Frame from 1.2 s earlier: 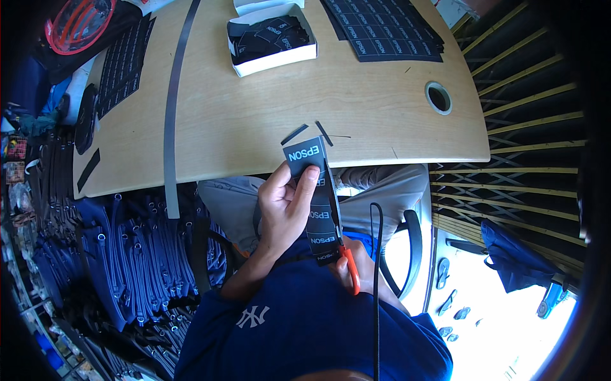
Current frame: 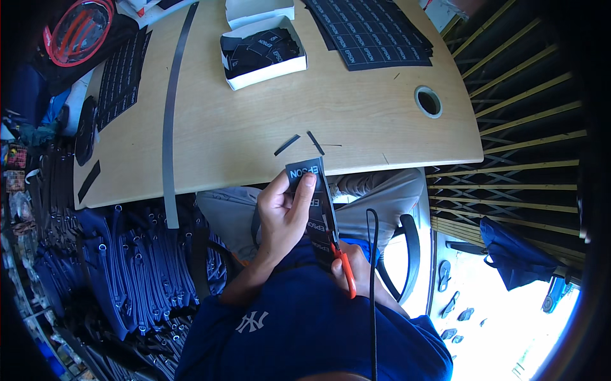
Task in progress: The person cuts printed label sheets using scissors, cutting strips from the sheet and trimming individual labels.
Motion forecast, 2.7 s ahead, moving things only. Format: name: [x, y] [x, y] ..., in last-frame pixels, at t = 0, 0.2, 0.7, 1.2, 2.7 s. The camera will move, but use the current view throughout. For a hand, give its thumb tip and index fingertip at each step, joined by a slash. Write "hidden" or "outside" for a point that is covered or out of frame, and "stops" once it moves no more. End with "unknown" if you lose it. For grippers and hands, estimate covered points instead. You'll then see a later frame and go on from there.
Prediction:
black EPSON label strip: [315, 211] [320, 218] [323, 223] [318, 210] [272, 175]
orange-handled scissors: [337, 243] [338, 241] [340, 235] [359, 214] [344, 170]
left hand: [310, 176]/[313, 179] [316, 181]/[317, 183] [321, 186]/[321, 189] [308, 175]/[309, 195] [281, 172]/[280, 163]
right hand: [325, 263]/[326, 254] [331, 266]/[323, 239] [333, 255]/[332, 256] [344, 252]/[336, 230] [300, 192]/[308, 178]

